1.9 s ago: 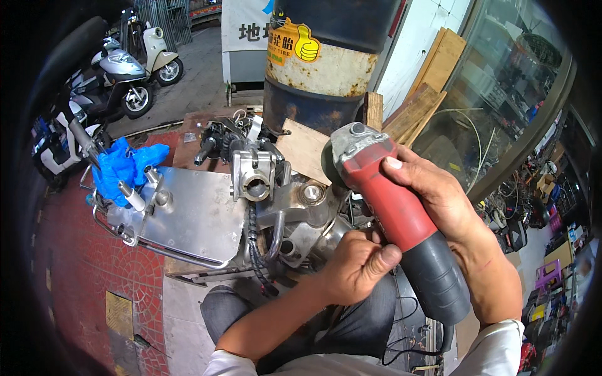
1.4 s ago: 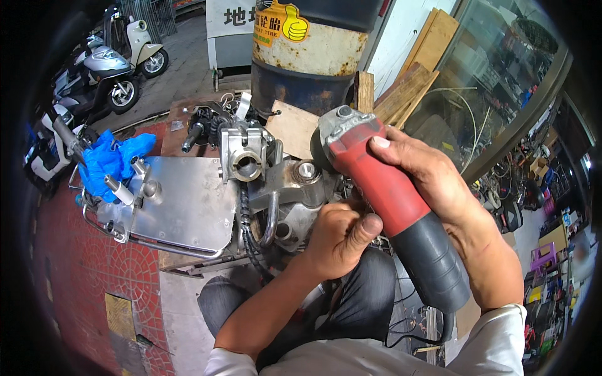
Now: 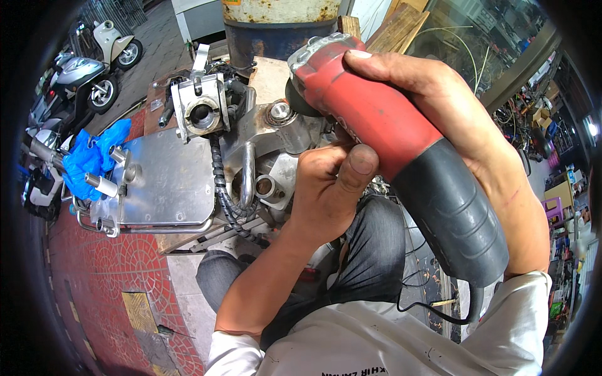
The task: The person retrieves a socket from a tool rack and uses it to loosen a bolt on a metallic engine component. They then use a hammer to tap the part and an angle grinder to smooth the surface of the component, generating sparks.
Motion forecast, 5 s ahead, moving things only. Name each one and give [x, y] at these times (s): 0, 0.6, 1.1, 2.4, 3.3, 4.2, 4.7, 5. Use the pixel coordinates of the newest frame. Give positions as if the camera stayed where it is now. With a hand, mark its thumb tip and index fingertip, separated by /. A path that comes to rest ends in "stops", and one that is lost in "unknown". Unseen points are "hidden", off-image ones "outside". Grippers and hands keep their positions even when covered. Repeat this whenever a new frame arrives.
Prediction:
red and black angle grinder: [390, 141] [399, 144] [396, 113] [394, 113] [399, 120] [404, 127] [400, 143] [397, 155]
left hand: [369, 155]/[370, 180] [355, 139]/[389, 164] [361, 117]/[389, 144] [357, 118]/[382, 153] [361, 128]/[390, 154] [367, 132]/[393, 161] [362, 145]/[385, 187] [357, 152]/[381, 185]
right hand: [355, 53]/[341, 79] [393, 57]/[370, 79] [385, 46]/[357, 79] [377, 48]/[353, 80] [387, 50]/[357, 82] [394, 55]/[363, 88] [397, 73]/[357, 86] [401, 83]/[364, 108]

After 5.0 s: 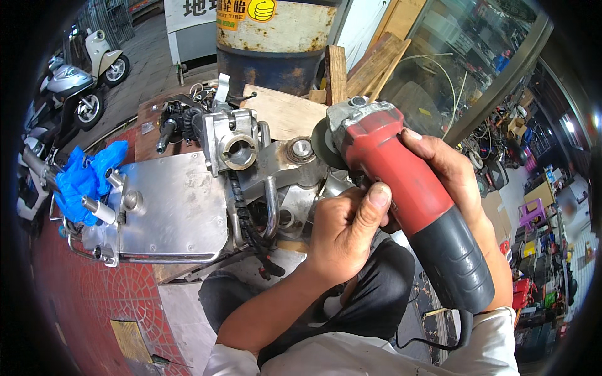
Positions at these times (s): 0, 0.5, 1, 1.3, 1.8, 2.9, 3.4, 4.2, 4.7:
red and black angle grinder: [407, 188] [407, 193] [407, 193] [408, 193] [408, 196] [407, 192] [406, 190] [408, 195] [408, 201]

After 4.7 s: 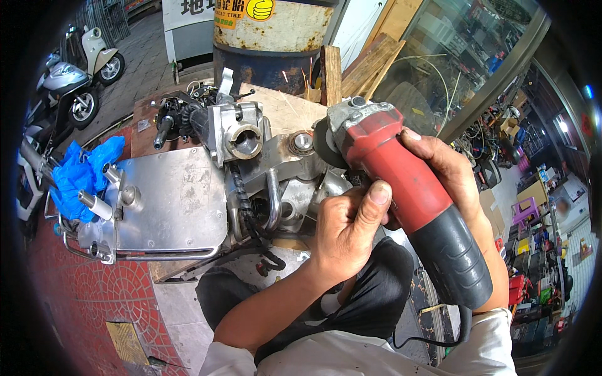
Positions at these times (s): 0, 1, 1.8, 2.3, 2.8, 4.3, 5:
red and black angle grinder: [407, 190] [413, 194] [406, 181] [400, 179] [401, 180] [403, 184] [404, 185]
left hand: [382, 184]/[390, 212] [383, 255]/[363, 219] [403, 237]/[371, 210] [401, 236]/[366, 216] [400, 238]/[365, 218] [402, 240]/[370, 224] [404, 242]/[372, 222]
right hand: [414, 132]/[375, 141] [422, 137]/[386, 139] [403, 118]/[374, 129] [395, 118]/[367, 128] [397, 120]/[368, 128] [401, 122]/[371, 132] [403, 121]/[373, 133]

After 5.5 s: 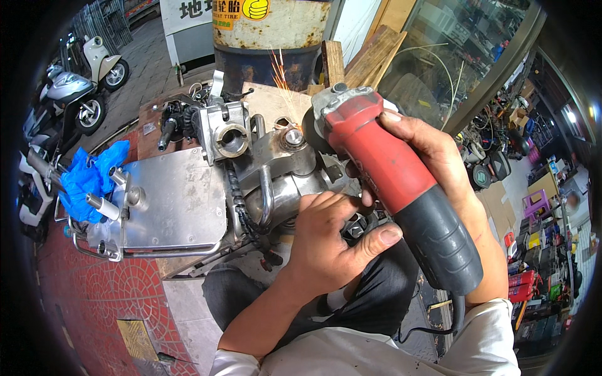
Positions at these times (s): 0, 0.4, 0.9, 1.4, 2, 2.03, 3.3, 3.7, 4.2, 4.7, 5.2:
red and black angle grinder: [396, 179] [397, 179] [397, 180] [397, 181] [399, 182] [399, 182] [398, 185] [400, 185] [400, 186] [410, 187] [396, 190]
right hand: [390, 115]/[361, 129] [394, 110]/[359, 133] [391, 115]/[361, 127] [394, 113]/[358, 138] [396, 115]/[358, 139] [396, 115]/[358, 139] [400, 114]/[364, 141] [400, 119]/[364, 144] [400, 120]/[361, 149] [418, 115]/[370, 139] [397, 121]/[364, 139]

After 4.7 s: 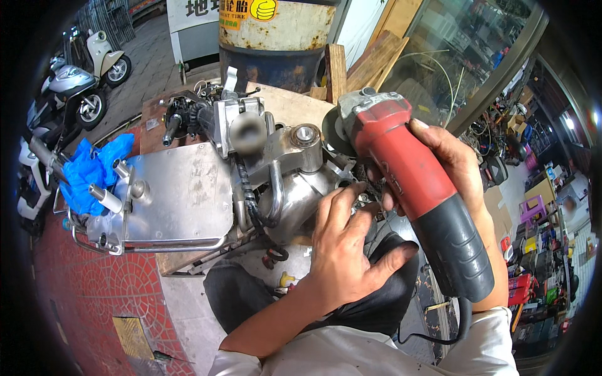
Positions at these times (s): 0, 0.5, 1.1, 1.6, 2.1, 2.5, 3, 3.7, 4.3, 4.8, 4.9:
red and black angle grinder: [416, 183] [404, 185] [404, 185] [407, 186] [407, 188] [406, 190] [406, 193] [408, 199] [409, 201] [459, 186] [465, 183]
left hand: [412, 250]/[375, 205] [410, 247]/[379, 204] [410, 249]/[377, 205] [412, 252]/[379, 208] [412, 254]/[379, 209] [412, 257]/[379, 213] [411, 259]/[377, 218] [412, 266]/[380, 224] [412, 272]/[382, 231] [401, 265]/[389, 208] [401, 256]/[384, 208]
right hand: [424, 117]/[379, 139] [405, 122]/[374, 138] [410, 120]/[370, 139] [413, 124]/[373, 144] [413, 124]/[373, 145] [412, 124]/[374, 147] [414, 129]/[373, 152] [415, 135]/[374, 157] [416, 137]/[376, 163] [486, 123]/[432, 115] [494, 126]/[442, 119]

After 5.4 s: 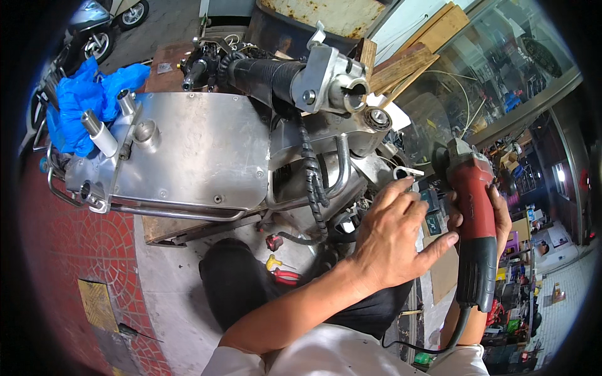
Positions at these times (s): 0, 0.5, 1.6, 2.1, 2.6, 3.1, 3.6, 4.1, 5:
red and black angle grinder: [473, 216] [463, 207] [450, 195] [421, 172] [433, 151] [445, 131] [442, 124] [435, 128] [455, 152]
metal scooter steering fork assembly: [350, 158] [360, 157] [367, 151] [362, 147] [351, 155] [339, 160] [348, 160] [353, 151] [367, 131]
left hand: [449, 238]/[425, 204] [440, 226]/[428, 209] [414, 224]/[402, 206] [386, 215]/[379, 204] [412, 207]/[379, 202] [420, 200]/[377, 206] [410, 185]/[370, 202] [424, 183]/[384, 177] [386, 152]/[362, 134]
right hand: [498, 185]/[466, 175] [486, 179]/[457, 175] [466, 181]/[455, 162] [438, 170]/[419, 148] [446, 147]/[423, 134] [473, 145]/[423, 118] [464, 132]/[418, 112] [460, 134]/[417, 119] [468, 138]/[439, 155]

